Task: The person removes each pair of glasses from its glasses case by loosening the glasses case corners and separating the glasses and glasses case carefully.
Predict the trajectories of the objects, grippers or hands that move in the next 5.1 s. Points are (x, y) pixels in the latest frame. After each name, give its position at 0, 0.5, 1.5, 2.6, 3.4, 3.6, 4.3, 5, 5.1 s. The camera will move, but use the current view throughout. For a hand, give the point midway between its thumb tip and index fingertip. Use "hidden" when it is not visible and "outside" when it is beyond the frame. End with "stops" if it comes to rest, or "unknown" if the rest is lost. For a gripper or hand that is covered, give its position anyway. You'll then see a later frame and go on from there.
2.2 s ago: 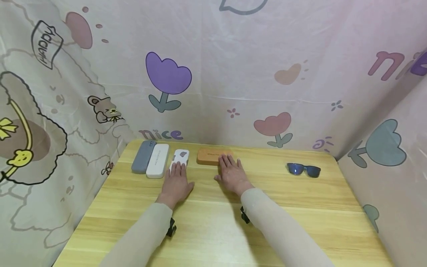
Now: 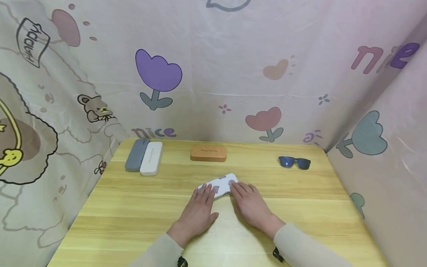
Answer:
white bear-patterned glasses case: (219, 187) (228, 199) (231, 206) (225, 207) (226, 195) (228, 196) stops
right hand: (229, 196) (238, 211) (242, 214) (228, 206) (235, 199) (238, 207) (237, 203) stops

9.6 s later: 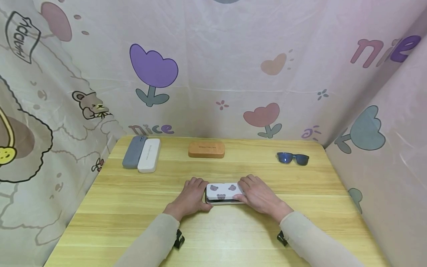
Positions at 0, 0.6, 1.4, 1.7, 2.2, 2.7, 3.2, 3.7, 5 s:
black sunglasses: hidden (227, 196) (227, 196) (227, 196) (227, 196) (226, 195) (225, 194) (225, 195) (247, 193)
right hand: (233, 192) (233, 190) (235, 181) (238, 177) (231, 199) (225, 194) (225, 194) (226, 196) (248, 196)

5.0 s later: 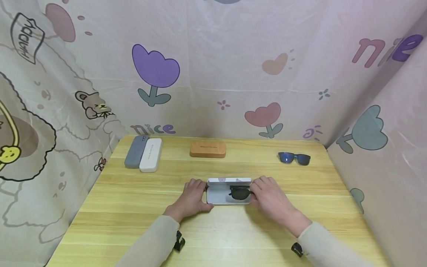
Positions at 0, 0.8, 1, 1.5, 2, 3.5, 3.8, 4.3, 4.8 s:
black sunglasses: (248, 192) (287, 179) (295, 176) (300, 172) stops
right hand: (249, 196) (288, 180) (296, 177) (300, 172) (298, 169) (240, 182) stops

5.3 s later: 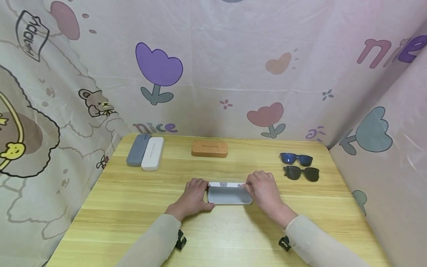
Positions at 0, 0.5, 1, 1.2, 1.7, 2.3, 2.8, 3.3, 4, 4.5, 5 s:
white bear-patterned glasses case: (230, 193) (230, 194) (230, 193) (230, 193) (230, 194) (230, 194) (230, 193) (230, 193) (230, 193) (220, 183) (212, 172)
left hand: (208, 196) (208, 197) (209, 198) (208, 197) (209, 197) (209, 197) (208, 196) (207, 196) (222, 211) (212, 200) (203, 185)
right hand: (242, 188) (242, 190) (241, 193) (241, 195) (241, 197) (240, 203) (240, 203) (239, 204) (237, 208) (227, 199) (218, 184)

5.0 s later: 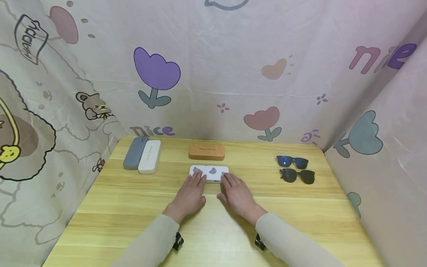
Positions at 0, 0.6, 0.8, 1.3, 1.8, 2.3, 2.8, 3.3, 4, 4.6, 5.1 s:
plain white glasses case: (149, 156) (149, 156) (149, 156) (149, 156) (149, 156) (150, 156) (152, 162) (151, 162) (166, 182) (202, 195) (218, 200)
left hand: (200, 187) (197, 180) (197, 179) (194, 177) (163, 164) (156, 167) (156, 175) (156, 170) (177, 192) (209, 206) (213, 201)
right hand: (216, 186) (212, 180) (211, 179) (212, 180) (212, 180) (212, 180) (212, 180) (212, 181) (213, 180) (217, 189) (221, 207)

